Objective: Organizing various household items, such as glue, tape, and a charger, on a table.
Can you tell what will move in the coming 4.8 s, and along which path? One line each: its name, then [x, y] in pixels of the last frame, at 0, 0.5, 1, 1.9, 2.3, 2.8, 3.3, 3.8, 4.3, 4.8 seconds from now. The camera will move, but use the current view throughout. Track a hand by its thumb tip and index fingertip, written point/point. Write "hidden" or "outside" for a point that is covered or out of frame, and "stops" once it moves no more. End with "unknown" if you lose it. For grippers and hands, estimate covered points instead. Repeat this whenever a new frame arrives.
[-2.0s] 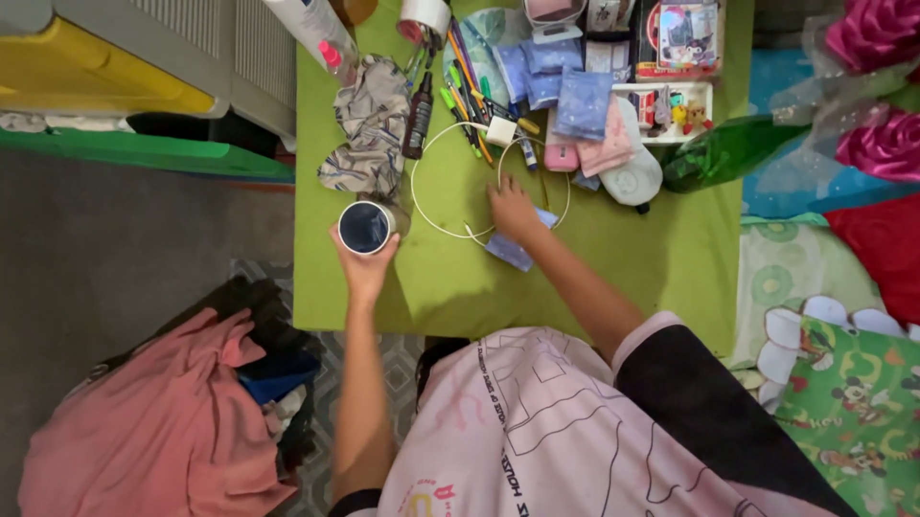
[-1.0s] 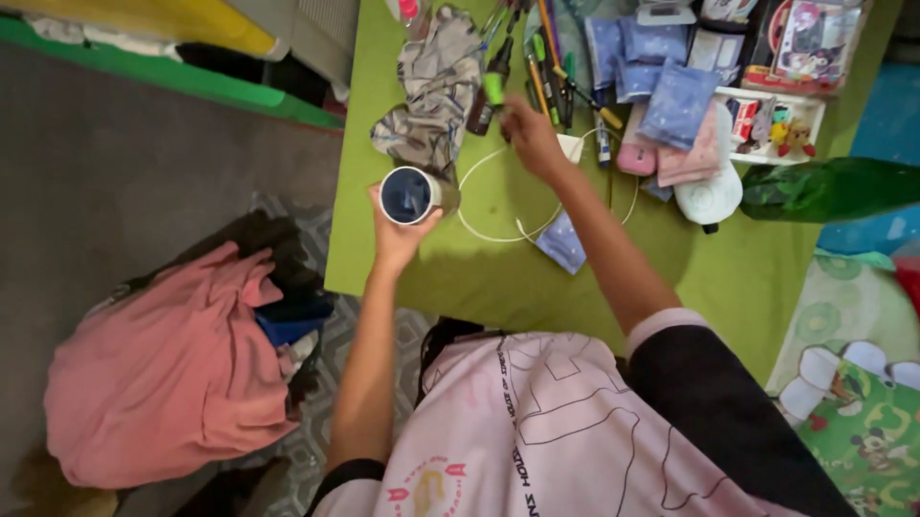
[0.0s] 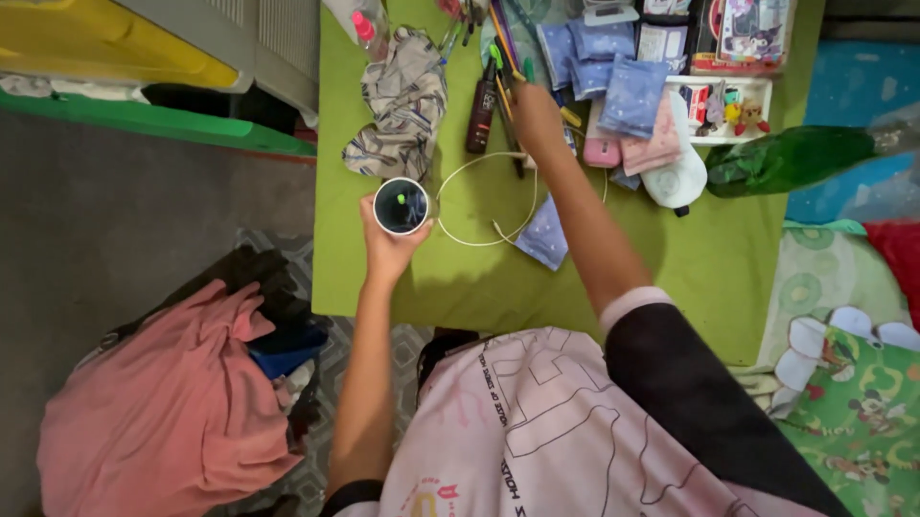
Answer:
black marker with lime cap: [502, 72] [512, 75] [439, 185] [405, 194] [405, 194] hidden hidden hidden hidden hidden
pen with dark green cap: [528, 75] [528, 75] [528, 75] [528, 75] [537, 98] [430, 196] [404, 211] [404, 211] [404, 211] hidden
black and yellow marker: [568, 113] [568, 113] [568, 113] [568, 113] [568, 113] [568, 113] [568, 113] [558, 158] stops
white charger with cable: [529, 161] [529, 161] [529, 161] [529, 161] [529, 161] [529, 161] [520, 171] [515, 176] [498, 198] [497, 197]
right hand: [515, 97]/[513, 98] [531, 114]/[535, 113] [511, 155]/[509, 145] [547, 116]/[554, 121] [534, 133]/[547, 128] [462, 180]/[458, 171] [502, 163]/[499, 145] [520, 183]/[527, 162] [503, 201]/[509, 171] [504, 204]/[505, 176]

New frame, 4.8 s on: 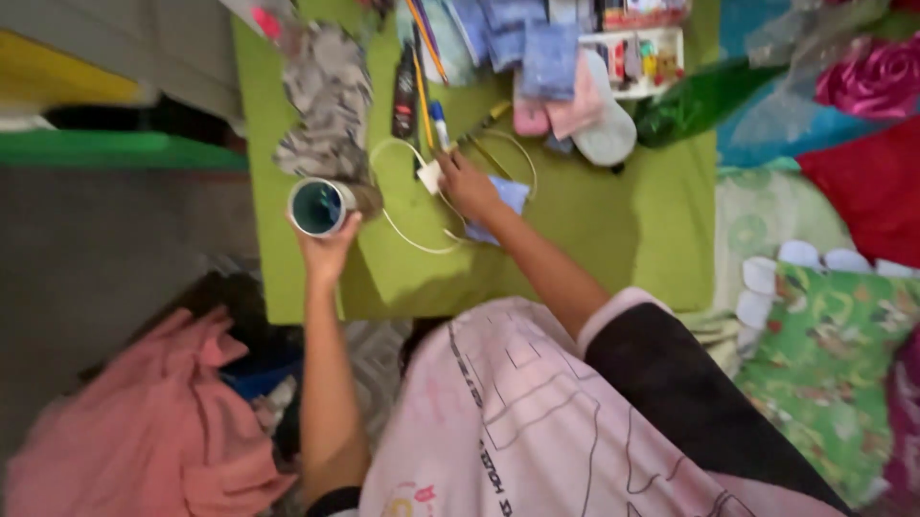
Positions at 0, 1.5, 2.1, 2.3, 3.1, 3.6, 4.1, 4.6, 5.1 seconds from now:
cylindrical chips can: [325, 205] [362, 238] [323, 242] [305, 248] [319, 249] [325, 249] [320, 249] [317, 246] [301, 233]
white marker with blue cap: [440, 126] [440, 126] [440, 126] [440, 126] [331, 226] [306, 275] hidden hidden hidden
thin yellow pen: [490, 158] [485, 167] [489, 175] [485, 170] [465, 182] [444, 195] [444, 195] [460, 177] [472, 164]
left hand: [358, 216]/[304, 197] [390, 246]/[336, 226] [357, 243]/[294, 238] [338, 245]/[282, 248] [355, 251]/[299, 242] [358, 251]/[304, 240] [356, 249]/[301, 242] [350, 247]/[297, 241] [336, 233]/[284, 228]
right hand: [442, 183]/[439, 156] [514, 172]/[512, 162] [514, 190]/[511, 178] [499, 187]/[502, 166] [381, 218]/[378, 198] [357, 259]/[338, 240] [459, 190]/[427, 175] [478, 181]/[475, 160] [473, 192]/[471, 157]

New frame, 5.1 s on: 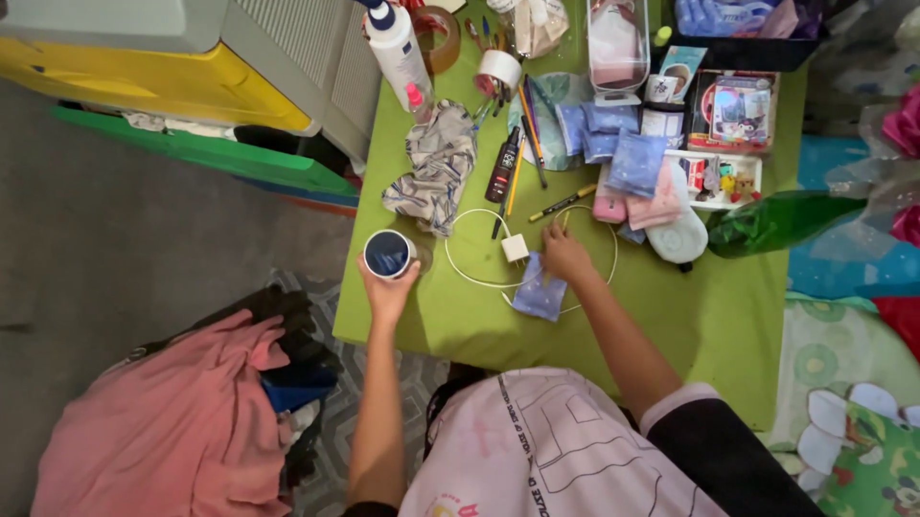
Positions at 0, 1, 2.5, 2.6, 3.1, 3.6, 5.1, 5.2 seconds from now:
cylindrical chips can: [391, 254] [390, 249] [376, 157] stops
thin yellow pen: [562, 223] [560, 219] [563, 222] [563, 231] [567, 230] [560, 242] stops
white tape roll: [497, 72] [497, 72] [497, 72] [515, 83] [522, 122] [501, 159] [459, 319] [452, 313]
bunch of assorted pens: [493, 69] [493, 69] [493, 69] [498, 63] [485, 76] [487, 99] [447, 290] [444, 288]
ballpoint pen with blue cap: hidden hidden hidden hidden hidden [523, 123] [478, 236] [478, 236]
left hand: [418, 262]/[377, 248] [416, 258]/[374, 244] [498, 80]/[473, 52] [519, 73]/[478, 34] [499, 96]/[483, 56] [495, 122]/[480, 113] [457, 286]/[467, 293] [456, 284]/[467, 290]
right hand: [540, 258]/[545, 227] [543, 257]/[547, 227] [560, 249]/[559, 232] [561, 254]/[560, 237] [559, 254]/[559, 238] [554, 244]/[556, 229] [505, 281]/[476, 263] [498, 282]/[471, 260]

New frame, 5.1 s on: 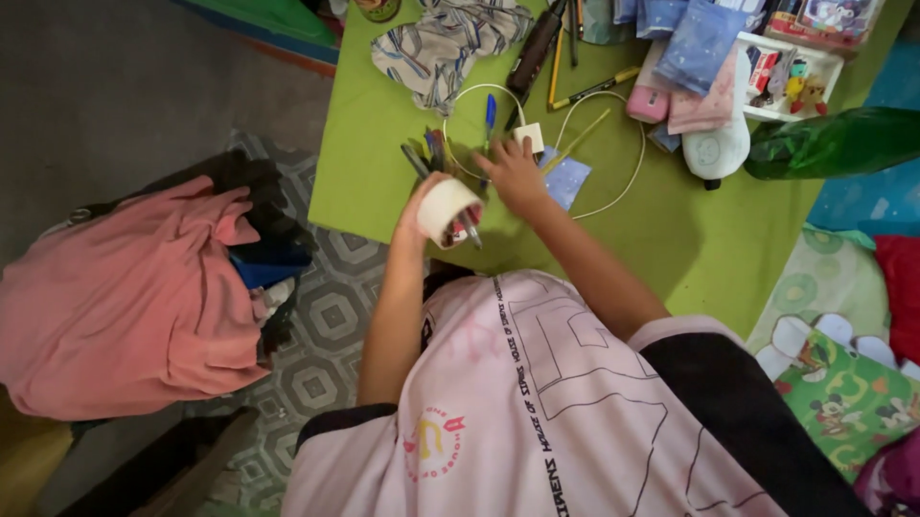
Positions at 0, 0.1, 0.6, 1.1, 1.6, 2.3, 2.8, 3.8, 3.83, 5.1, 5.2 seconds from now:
white tape roll: [450, 214] [443, 208] [430, 181] [412, 166] [439, 154] [429, 192] [404, 207] [400, 207] [400, 207] [427, 188] [428, 193]
bunch of assorted pens: [438, 180] [436, 178] [437, 184] [420, 165] [441, 151] [489, 131] [489, 127] [482, 146] stops
thin yellow pen: hidden hidden hidden hidden hidden [476, 159] hidden hidden hidden [445, 153] [442, 164]
left hand: [450, 177]/[460, 185] [450, 175]/[462, 183] [434, 162]/[445, 164] [413, 157]/[431, 150] [441, 163]/[451, 154] [442, 228]/[413, 165] [430, 228]/[371, 183] [427, 222]/[379, 180] [427, 222]/[378, 180] [452, 204]/[408, 169] [453, 206]/[406, 170]
right hand: [505, 176]/[475, 152] [497, 176]/[470, 147] [454, 215]/[431, 145] [428, 202]/[408, 133] [450, 205]/[454, 149] [446, 223]/[443, 176] [493, 188]/[488, 178] [496, 164]/[493, 165] [501, 163]/[498, 162] [464, 166]/[453, 153] [457, 181]/[445, 173]

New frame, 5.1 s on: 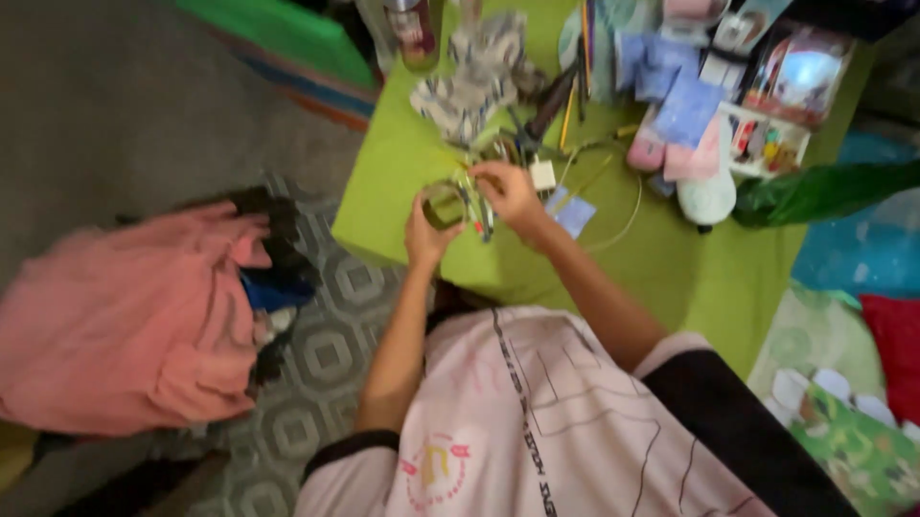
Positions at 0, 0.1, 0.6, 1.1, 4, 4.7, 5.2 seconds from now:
thin yellow pen: [463, 175] [460, 184] [446, 200] hidden hidden hidden [418, 171]
gray striped cloth: [474, 80] [474, 80] [474, 80] [486, 63] [470, 77] stops
left hand: [464, 227]/[426, 193] [464, 229]/[425, 194] [463, 224]/[417, 176] [482, 110]/[460, 47] unknown
right hand: [480, 183]/[471, 172] [473, 196]/[463, 188] [469, 210]/[458, 194] [492, 96]/[493, 36] unknown

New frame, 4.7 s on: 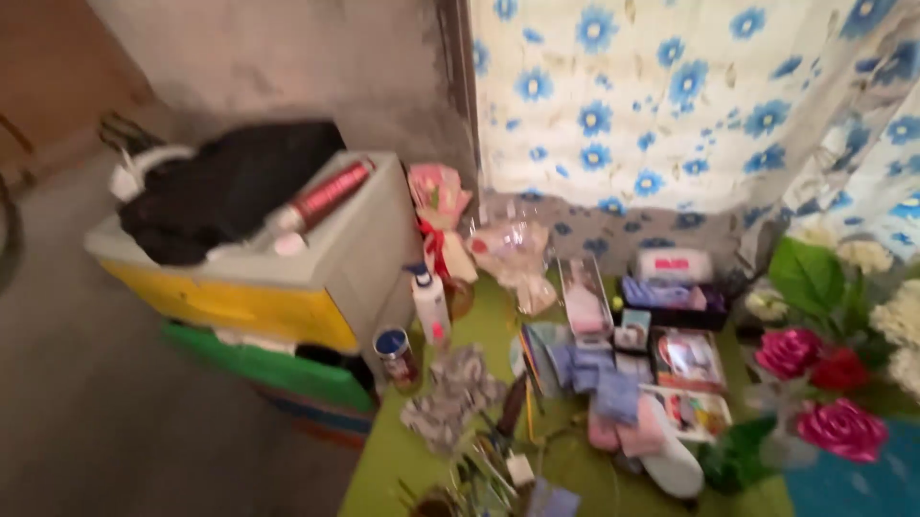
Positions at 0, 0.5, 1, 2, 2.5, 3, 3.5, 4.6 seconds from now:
white tape roll: [433, 507] [433, 507] [432, 510] [430, 514] [422, 509] [421, 473] [425, 463] [424, 445]
bunch of assorted pens: [483, 478] [483, 478] [483, 478] [483, 478] [471, 465] [468, 470] [464, 476] [463, 457]
left hand: [19, 461]/[63, 458] outside [434, 470]/[454, 432] outside/[434, 485] outside/[434, 476] [424, 500]/[441, 446] [422, 490]/[443, 439] [410, 453]/[426, 443]

